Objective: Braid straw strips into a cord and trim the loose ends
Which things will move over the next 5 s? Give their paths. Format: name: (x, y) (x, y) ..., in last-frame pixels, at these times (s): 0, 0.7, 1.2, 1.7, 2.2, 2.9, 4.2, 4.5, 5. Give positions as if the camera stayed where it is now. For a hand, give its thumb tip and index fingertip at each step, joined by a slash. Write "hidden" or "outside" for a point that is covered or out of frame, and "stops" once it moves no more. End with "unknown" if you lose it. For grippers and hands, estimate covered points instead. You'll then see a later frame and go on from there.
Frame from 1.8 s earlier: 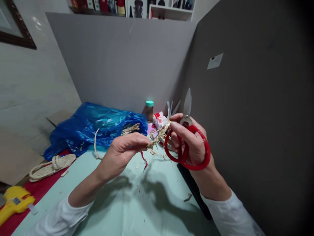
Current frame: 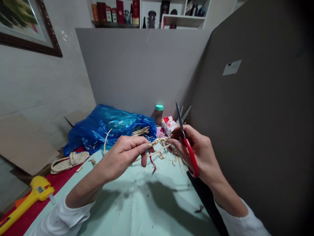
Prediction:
red-handled scissors: (185, 140) (185, 142) (183, 142) (175, 138) (167, 145) (168, 143) (166, 142) (165, 142) (172, 139)
braided straw cord: (158, 141) (159, 141) (159, 141) (151, 133) (149, 132) (150, 138) (151, 137) (149, 135) (155, 137)
left hand: (152, 144)/(149, 161) (152, 145)/(157, 151) (155, 143)/(157, 152) (151, 138)/(152, 142) (153, 141)/(157, 149) (154, 144)/(156, 153) (155, 143)/(156, 151) (154, 140)/(155, 147) (155, 141)/(154, 141)
right hand: (169, 141)/(173, 139) (172, 141)/(175, 142) (168, 143)/(170, 142) (174, 144)/(170, 129) (174, 146)/(166, 130) (174, 142)/(166, 133) (173, 144)/(164, 133) (171, 144)/(163, 134) (174, 140)/(168, 134)

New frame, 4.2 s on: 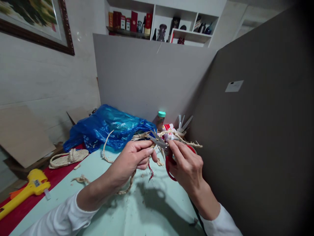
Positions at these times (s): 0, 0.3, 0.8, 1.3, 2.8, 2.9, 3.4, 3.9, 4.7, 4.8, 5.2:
red-handled scissors: (168, 149) (167, 149) (173, 147) (174, 146) (169, 149) (169, 150) (185, 143) (190, 143) (171, 152) (168, 154) (165, 154)
braided straw cord: (154, 143) (153, 141) (159, 144) (154, 143) (154, 144) (154, 144) (161, 141) (167, 147) (153, 135) (152, 135) (154, 144)
left hand: (158, 149)/(158, 157) (157, 146)/(157, 153) (158, 148)/(157, 147) (153, 147)/(158, 140) (155, 145)/(152, 133) (155, 145)/(151, 132) (157, 146)/(159, 143) (163, 154)/(166, 159) (155, 142)/(150, 146) (155, 142)/(151, 144) (158, 147)/(157, 147)
right hand: (174, 151)/(167, 141) (172, 151)/(166, 141) (175, 148)/(170, 142) (174, 149)/(173, 138) (172, 149)/(169, 141) (174, 150)/(169, 142) (177, 138)/(176, 135) (180, 140)/(181, 138) (162, 154)/(165, 144) (161, 157)/(162, 146) (163, 156)/(162, 143)

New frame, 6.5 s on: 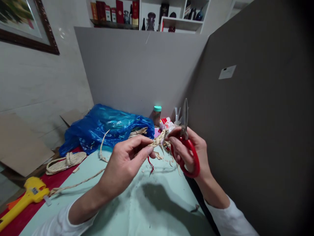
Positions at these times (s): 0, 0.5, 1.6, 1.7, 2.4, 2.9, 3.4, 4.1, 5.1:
red-handled scissors: (184, 137) (165, 145) (164, 144) (170, 144) (174, 143) (173, 145) (168, 141) (168, 144) (179, 141)
braided straw cord: (158, 140) (150, 137) (152, 141) (156, 139) (159, 145) (153, 140) (148, 135) (148, 137) (155, 136)
left hand: (153, 146)/(157, 148) (149, 139)/(153, 138) (153, 141)/(154, 143) (155, 142)/(154, 145) (155, 152)/(160, 149) (152, 145)/(153, 144) (145, 140)/(148, 137) (146, 142)/(150, 140) (148, 144)/(152, 143)
right hand: (171, 137)/(171, 136) (166, 148)/(161, 137) (168, 143)/(164, 144) (167, 142)/(164, 142) (162, 142)/(164, 151) (165, 143)/(165, 145) (174, 143)/(167, 134) (173, 141)/(167, 139) (171, 137)/(168, 138)

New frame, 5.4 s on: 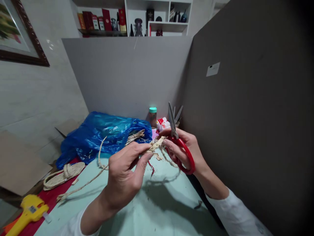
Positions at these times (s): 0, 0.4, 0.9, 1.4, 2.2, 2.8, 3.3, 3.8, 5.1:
red-handled scissors: (176, 139) (184, 137) (188, 137) (174, 135) (161, 143) (165, 144) (177, 136) (179, 135) (186, 132)
braided straw cord: (156, 144) (158, 142) (164, 155) (156, 144) (145, 143) (145, 138) (156, 143) (161, 146) (162, 149)
left hand: (149, 152)/(152, 147) (151, 148)/(155, 149) (164, 159)/(166, 167) (155, 148)/(159, 153) (146, 143)/(150, 145) (144, 140)/(148, 139) (150, 144)/(150, 152) (155, 149)/(156, 160) (152, 153)/(154, 158)
right hand: (162, 141)/(162, 135) (169, 140)/(170, 139) (172, 144)/(175, 142) (163, 138)/(167, 138) (164, 144)/(158, 136) (164, 142)/(160, 140) (165, 140)/(165, 141) (171, 139)/(170, 145) (176, 139)/(176, 143)

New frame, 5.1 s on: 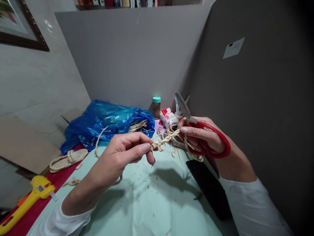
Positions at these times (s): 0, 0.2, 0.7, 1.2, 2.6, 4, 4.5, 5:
red-handled scissors: (193, 123) (191, 123) (196, 121) (192, 149) (172, 149) (177, 138) (181, 129) (162, 138)
braided straw cord: (164, 140) (162, 139) (163, 136) (160, 146) (159, 151) (156, 142) (152, 135) (152, 140)
left hand: (153, 144)/(155, 149) (150, 141)/(155, 145) (151, 141)/(154, 145) (147, 140)/(151, 141) (148, 143)/(150, 145) (149, 141)/(152, 147) (145, 139)/(145, 141) (151, 143)/(146, 146)
right hand: (181, 129)/(181, 134) (179, 129)/(179, 133) (183, 127)/(183, 132) (188, 167)/(180, 162) (166, 150)/(164, 152) (164, 148)/(167, 145) (169, 136)/(172, 134) (156, 141)/(160, 142)

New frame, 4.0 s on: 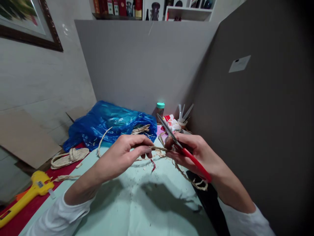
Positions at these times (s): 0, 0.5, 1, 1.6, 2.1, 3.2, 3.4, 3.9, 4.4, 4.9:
red-handled scissors: (181, 147) (185, 139) (165, 145) (168, 144) (166, 141) (166, 144) (167, 144) (179, 141) (182, 141) (185, 140)
braided straw cord: (159, 149) (156, 141) (155, 146) (146, 136) (145, 137) (146, 139) (146, 138) (150, 137) (159, 141) (159, 142)
left hand: (153, 147)/(155, 153) (149, 146)/(149, 147) (156, 151)/(151, 153) (149, 140)/(147, 138) (147, 139)/(145, 137) (150, 141)/(147, 141) (151, 141)/(148, 141) (151, 139)/(149, 141) (152, 140)/(154, 144) (151, 143)/(153, 149)
right hand: (167, 156)/(170, 153) (172, 144)/(175, 142) (158, 147)/(162, 149) (170, 147)/(165, 139) (172, 141)/(165, 138) (173, 142)/(164, 138) (173, 142)/(163, 138) (172, 138)/(168, 136) (167, 145)/(167, 142) (169, 147)/(169, 146)

